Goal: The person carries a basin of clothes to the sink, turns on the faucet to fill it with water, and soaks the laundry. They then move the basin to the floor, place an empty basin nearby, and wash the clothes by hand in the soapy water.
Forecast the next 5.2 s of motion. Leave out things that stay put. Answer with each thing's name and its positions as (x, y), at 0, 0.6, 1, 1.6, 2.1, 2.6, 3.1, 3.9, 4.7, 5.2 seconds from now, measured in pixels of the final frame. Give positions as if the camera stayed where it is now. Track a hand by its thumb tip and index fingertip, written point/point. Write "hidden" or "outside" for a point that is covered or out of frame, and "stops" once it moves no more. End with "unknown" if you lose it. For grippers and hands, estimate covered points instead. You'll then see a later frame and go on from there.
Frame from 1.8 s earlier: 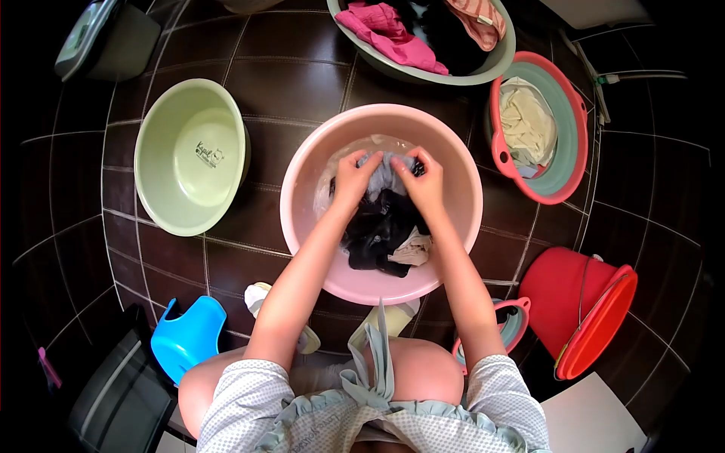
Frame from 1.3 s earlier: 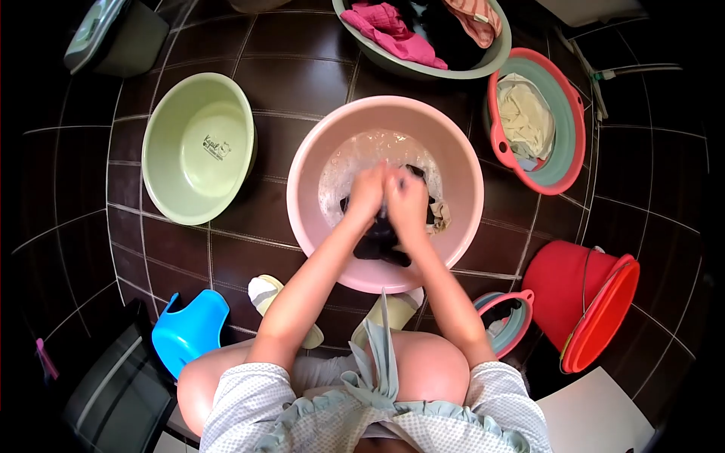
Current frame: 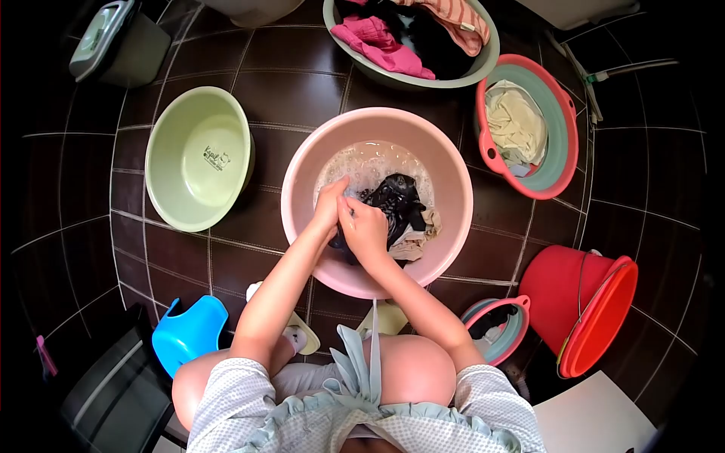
navy striped underwear with grey lining: (343, 223) (358, 207) (365, 187) (371, 182) (364, 198) (353, 218) (345, 216) (367, 201) (365, 188) (372, 188)
left hand: (346, 177)/(360, 184) (347, 172)/(355, 180) (350, 165)/(338, 158) (356, 165)/(354, 164) (367, 157)/(372, 169) (361, 167)/(372, 176) (356, 156)/(366, 166) (351, 165)/(361, 178) (353, 169)/(350, 166) (377, 148)/(379, 157)
right hand: (343, 197)/(345, 200) (367, 168)/(366, 173) (374, 161)/(392, 152) (372, 160)/(387, 154) (356, 179)/(367, 182) (355, 176)/(362, 184) (346, 176)/(352, 182) (382, 163)/(388, 169) (380, 158)/(387, 156) (381, 164)/(384, 166)

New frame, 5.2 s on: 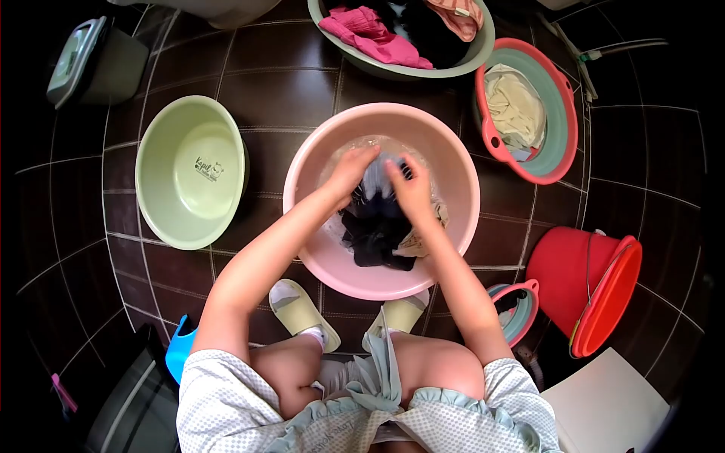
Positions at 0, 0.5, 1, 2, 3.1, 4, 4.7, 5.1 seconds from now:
navy striped underwear with grey lining: (377, 189) (364, 212) (366, 220) (376, 203) (372, 200) (375, 199) (368, 181) (379, 181)
left hand: (380, 146)/(382, 155) (367, 156)/(379, 169) (368, 171)/(381, 182) (363, 204)/(371, 180) (360, 205)/(368, 177) (375, 188)/(375, 172) (358, 167)/(345, 162) (375, 149)/(380, 159)
right hand: (386, 163)/(388, 165) (367, 176)/(369, 176) (368, 178)/(372, 183) (405, 176)/(406, 176) (409, 174)/(405, 175) (395, 168)/(395, 166) (377, 154)/(388, 151) (389, 156)/(390, 155)

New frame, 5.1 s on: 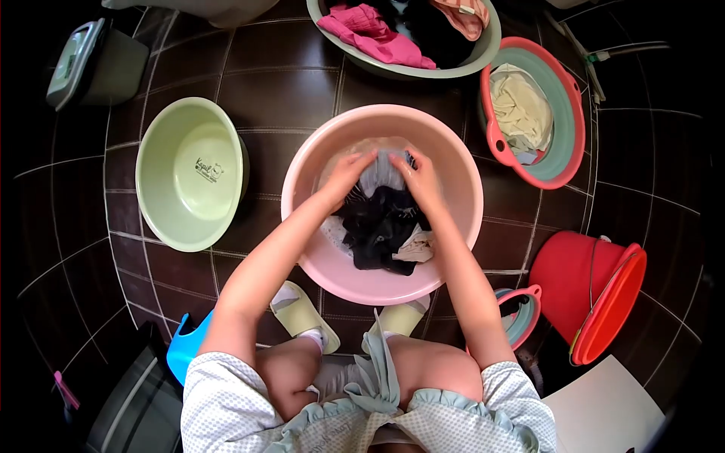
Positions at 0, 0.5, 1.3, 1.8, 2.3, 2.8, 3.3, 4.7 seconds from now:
navy striped underwear with grey lining: (379, 185) (379, 234) (387, 238) (388, 227) (375, 190) (372, 185) (388, 182) (387, 227)
left hand: (375, 152)/(380, 162) (381, 182)/(388, 199) (394, 177)/(407, 188) (389, 186)/(401, 198) (360, 182)/(357, 174) (358, 169)/(343, 161) (375, 152)/(373, 156) (389, 165)/(399, 171)
right hand: (389, 160)/(392, 158) (387, 192)/(386, 197) (397, 185)/(399, 192) (400, 174)/(401, 185) (393, 166)/(402, 156) (381, 158)/(394, 150) (404, 157)/(409, 158) (393, 177)/(393, 178)

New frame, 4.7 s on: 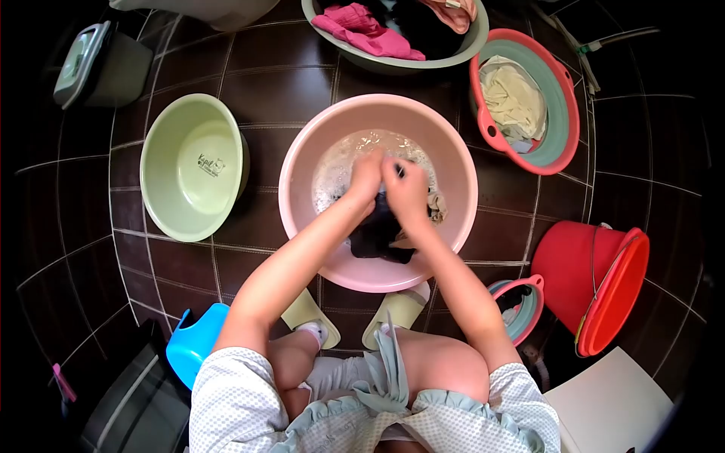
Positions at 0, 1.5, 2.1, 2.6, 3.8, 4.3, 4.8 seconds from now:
navy striped underwear with grey lining: (382, 211) (369, 169) (371, 167) (379, 183) (389, 210) (379, 179) (380, 207)
left hand: (381, 150)/(392, 157) (351, 151)/(342, 148) (352, 160)/(348, 148) (385, 150)/(389, 154) (393, 163)/(402, 181) (377, 155)/(373, 165) (368, 218)/(389, 196)
right hand: (385, 160)/(385, 162) (383, 144)/(393, 139) (390, 137)/(392, 137) (380, 155)/(393, 159) (397, 157)/(397, 162) (388, 191)/(395, 163) (392, 178)/(384, 173)

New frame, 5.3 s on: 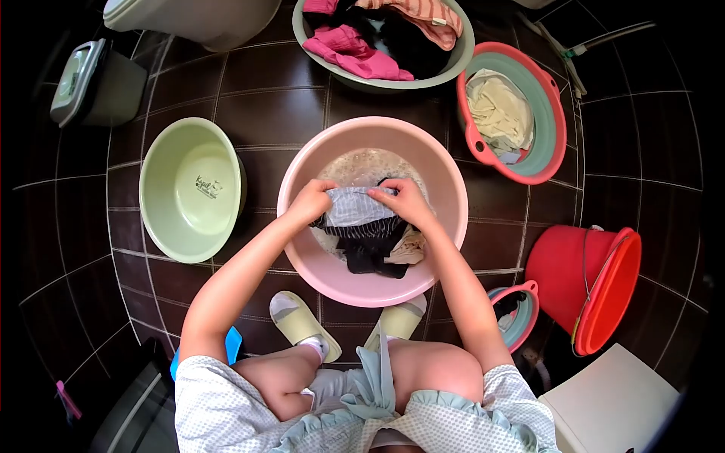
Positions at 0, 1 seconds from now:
navy striped underwear with grey lining: (359, 216) (368, 192)
left hand: (325, 207)/(342, 198) (356, 165)/(358, 170)
right hand: (370, 195)/(378, 196) (373, 162)/(373, 161)

